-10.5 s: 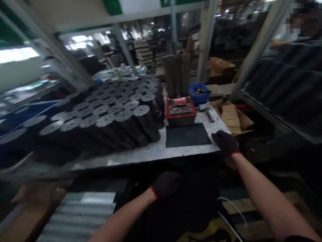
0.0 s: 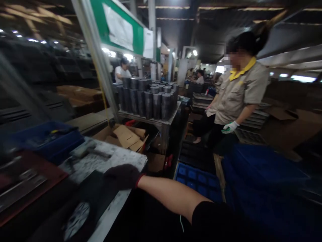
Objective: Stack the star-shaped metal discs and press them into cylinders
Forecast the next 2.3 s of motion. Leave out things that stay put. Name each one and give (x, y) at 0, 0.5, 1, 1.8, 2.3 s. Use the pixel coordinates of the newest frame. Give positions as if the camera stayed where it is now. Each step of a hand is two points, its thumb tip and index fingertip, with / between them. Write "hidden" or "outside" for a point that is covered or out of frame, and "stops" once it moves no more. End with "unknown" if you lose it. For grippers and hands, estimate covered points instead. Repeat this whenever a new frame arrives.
short stack of star-patterned metal discs: hidden (83, 217) (86, 214) (87, 214) (90, 213)
right hand: (109, 186)/(109, 179) (35, 211)/(8, 206) (13, 214)/(29, 208) (73, 212)/(82, 208) (43, 209)/(66, 207)

